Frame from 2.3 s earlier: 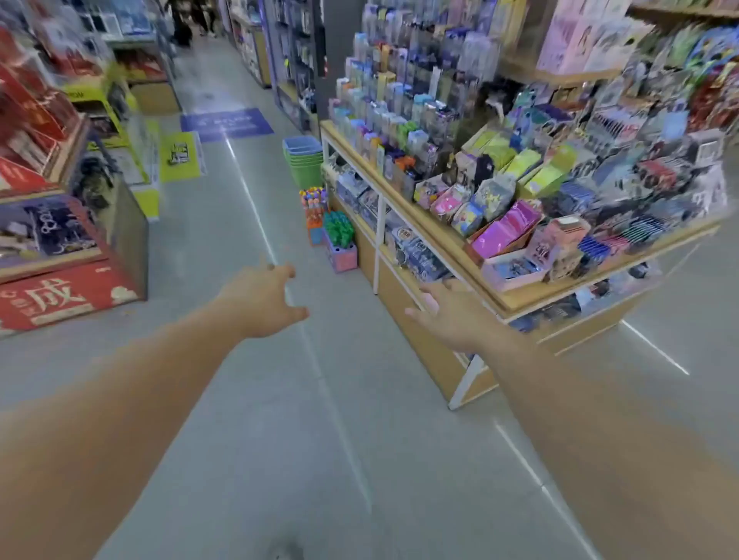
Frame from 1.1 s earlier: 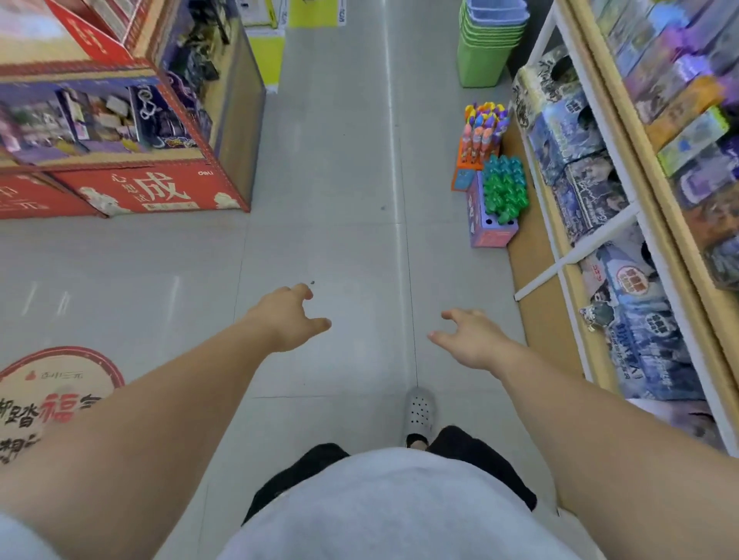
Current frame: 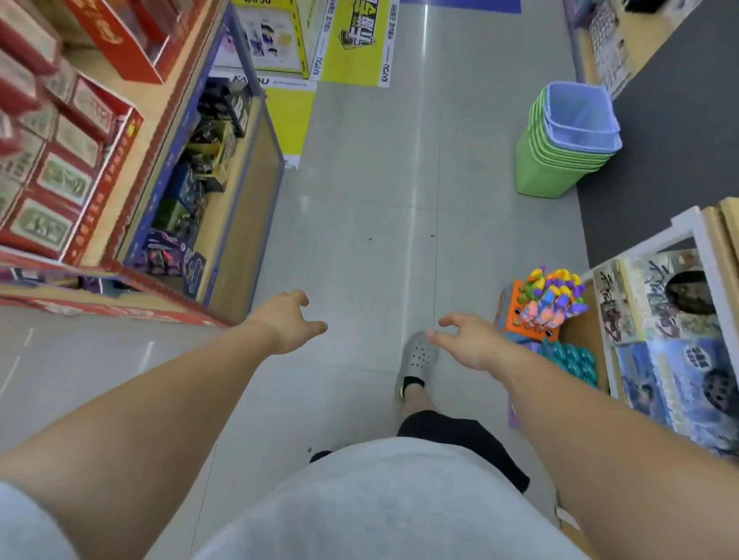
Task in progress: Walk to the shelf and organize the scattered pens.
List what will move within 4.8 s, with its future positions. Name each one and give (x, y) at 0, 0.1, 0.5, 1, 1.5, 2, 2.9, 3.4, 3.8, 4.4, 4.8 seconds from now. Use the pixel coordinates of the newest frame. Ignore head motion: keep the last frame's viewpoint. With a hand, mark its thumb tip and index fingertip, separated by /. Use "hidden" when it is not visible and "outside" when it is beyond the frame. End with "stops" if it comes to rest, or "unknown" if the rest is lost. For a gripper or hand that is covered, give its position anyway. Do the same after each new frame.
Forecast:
left hand: (325, 322)/(303, 300) (330, 283)/(310, 261) (343, 143)/(320, 135) (300, 25)/(284, 24) outside outside outside outside outside outside outside
right hand: (426, 332)/(438, 322) (426, 285)/(436, 279) (421, 146)/(427, 151) (369, 14)/(378, 24) outside outside outside outside outside outside outside

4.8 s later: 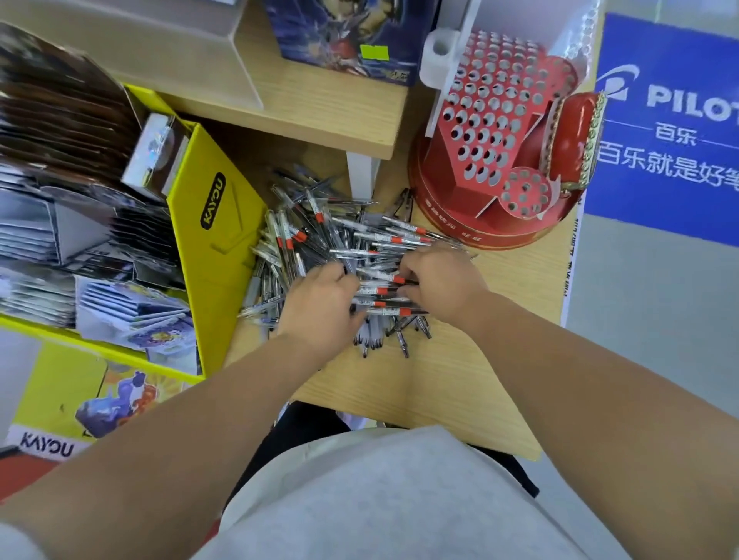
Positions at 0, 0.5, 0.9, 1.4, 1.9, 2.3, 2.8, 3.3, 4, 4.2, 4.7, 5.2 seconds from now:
pair of clear pens with orange bands: (387, 277) (415, 268) (506, 292) (488, 276) (495, 266) (490, 264) (493, 266) (493, 266) hidden hidden hidden hidden
small bunch of clear pens with orange bands: (395, 312) (395, 312) (395, 312) (401, 307) (402, 302) (393, 303) (459, 349) (482, 307) (482, 273) (482, 268) (477, 268) hidden
clear pen with orange band: hidden hidden hidden hidden hidden hidden hidden hidden hidden hidden (401, 304) (385, 317)
left hand: (363, 307)/(352, 286) (375, 312)/(363, 286) (381, 307)/(382, 282) (385, 313)/(369, 294) (384, 312)/(372, 307) (391, 313)/(376, 311) (450, 356)/(444, 355) (485, 315)/(471, 299) (426, 295)/(408, 280) (419, 297)/(403, 287) (397, 315)/(383, 315) (371, 342)/(356, 328)
right hand: (397, 290)/(404, 272) (422, 282)/(433, 279) (511, 305)/(524, 313) (512, 287)/(518, 287) (517, 273)/(526, 263) (517, 277)/(522, 261) (526, 290)/(519, 274) (514, 312)/(513, 302) (512, 282)/(515, 270) (511, 276)/(517, 265) (500, 282)/(503, 267) (448, 284)/(434, 267)

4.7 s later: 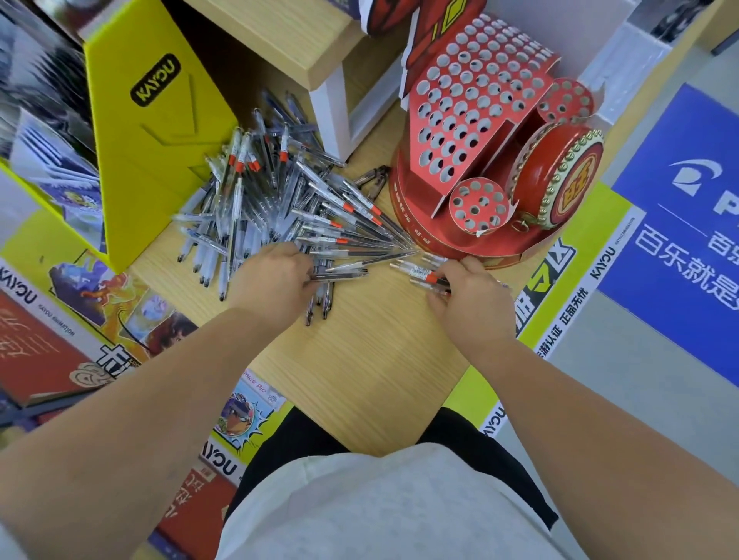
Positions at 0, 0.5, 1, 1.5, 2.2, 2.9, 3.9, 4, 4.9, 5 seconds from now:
clear pen with orange band: (323, 272) (306, 278) (305, 280) (299, 276) (273, 266) (322, 309) (412, 294) (416, 294) (421, 310) (421, 310)
bunch of clear pens with orange bands: hidden (349, 241) (346, 244) (346, 237) (336, 242) (344, 247) (445, 281) (450, 280) stops
left hand: (314, 281)/(302, 276) (279, 296)/(270, 277) (275, 296)/(263, 274) (277, 288)/(266, 281) (253, 255)/(254, 263) (307, 291)/(303, 302) (408, 291)/(387, 278) (410, 288)/(385, 276) (413, 297)/(376, 264) (414, 299)/(378, 265)
right hand: (430, 293)/(441, 280) (378, 273)/(374, 252) (377, 260)/(382, 253) (371, 250)/(374, 233) (353, 254)/(353, 234) (356, 251)/(364, 244) (471, 288)/(482, 273) (477, 295)/(485, 279) (455, 306)/(465, 282) (453, 306)/(465, 281)

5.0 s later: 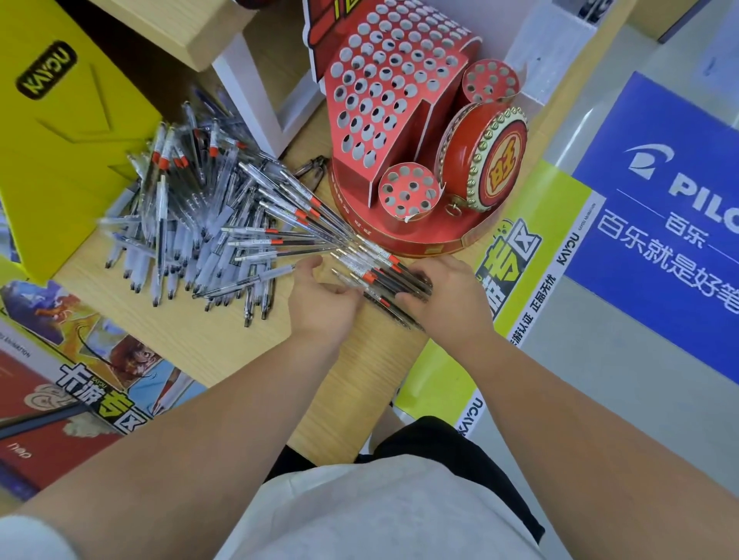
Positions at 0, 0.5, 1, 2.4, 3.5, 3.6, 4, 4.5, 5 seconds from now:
bunch of clear pens with orange bands: (388, 275) (346, 281) (346, 281) (346, 281) (346, 281) (346, 281) (346, 281) hidden hidden
clear pen with orange band: hidden hidden hidden (280, 277) (261, 277) (255, 273) (312, 303) (362, 299) (362, 300)
bunch of clear pens with orange bands: (304, 215) (304, 215) (299, 215) (294, 219) (295, 229) (294, 220) (358, 244) (376, 268) (384, 259)
left hand: (360, 292)/(322, 259) (247, 286)/(242, 267) (201, 268)/(192, 271) (258, 278)/(246, 273) (236, 286)/(227, 281) (235, 283)/(226, 279) (280, 305)/(275, 301) (346, 297)/(334, 291) (345, 310)/(320, 292)
right hand: (397, 297)/(410, 271) (349, 307)/(365, 285) (296, 254)/(311, 201) (293, 228)/(308, 223) (288, 245)/(309, 241) (291, 237)/(311, 236) (352, 262)/(363, 268) (375, 278)/(386, 274) (406, 280)/(405, 263)

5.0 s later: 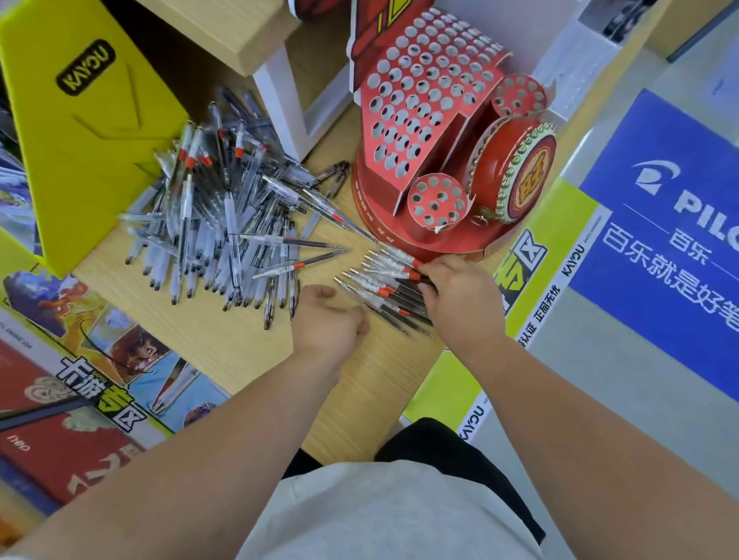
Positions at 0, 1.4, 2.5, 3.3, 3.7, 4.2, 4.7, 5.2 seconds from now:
bunch of clear pens with orange bands: (403, 266) (379, 290) hidden hidden hidden hidden hidden hidden
pair of clear pens with orange bands: (297, 254) (287, 258) (326, 287) (363, 319) (367, 320) (370, 325) hidden hidden
small bunch of clear pens with orange bands: (329, 212) (309, 207) (396, 261) (405, 265) (401, 262) (403, 263) (410, 266) (410, 266)
left hand: (364, 315)/(339, 296) (259, 261)/(253, 261) (333, 307)/(313, 308) (373, 325)/(371, 348) (360, 321)/(360, 331) (346, 314)/(343, 332) (201, 222)/(200, 232) (178, 192)/(169, 176)
right hand: (425, 287)/(425, 271) (318, 224)/(320, 204) (402, 290)/(404, 279) (425, 301)/(429, 277) (422, 299)/(423, 269) (417, 299)/(424, 269) (317, 278)/(330, 259) (213, 216)/(234, 209)

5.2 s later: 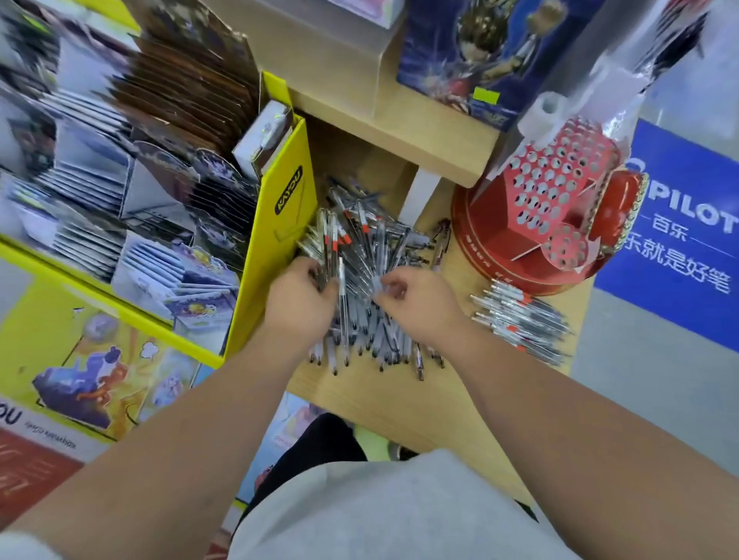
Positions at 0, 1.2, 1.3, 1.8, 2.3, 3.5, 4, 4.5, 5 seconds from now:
few clear pens with orange bands: (335, 246) (317, 254) (317, 254) (318, 253) (315, 257) (379, 274) (486, 339) (505, 329) (506, 329)
handful of clear pens with orange bands: hidden (359, 229) (356, 228) (350, 233) (349, 244) (447, 286) (549, 303) (524, 302) (523, 306)
left hand: (332, 274)/(313, 260) (315, 285)/(311, 304) (314, 287)/(314, 304) (317, 280)/(317, 296) (312, 284)/(313, 298) (371, 308)/(372, 324) (459, 355)/(463, 354) (487, 334)/(482, 324) (494, 335)/(476, 318)
right hand: (375, 290)/(380, 280) (361, 242)/(380, 253) (357, 240)/(380, 252) (346, 247)/(364, 254) (355, 264)/(375, 273) (455, 314)/(466, 327) (566, 328)/(579, 335) (540, 324)/(554, 323) (536, 331)/(544, 309)

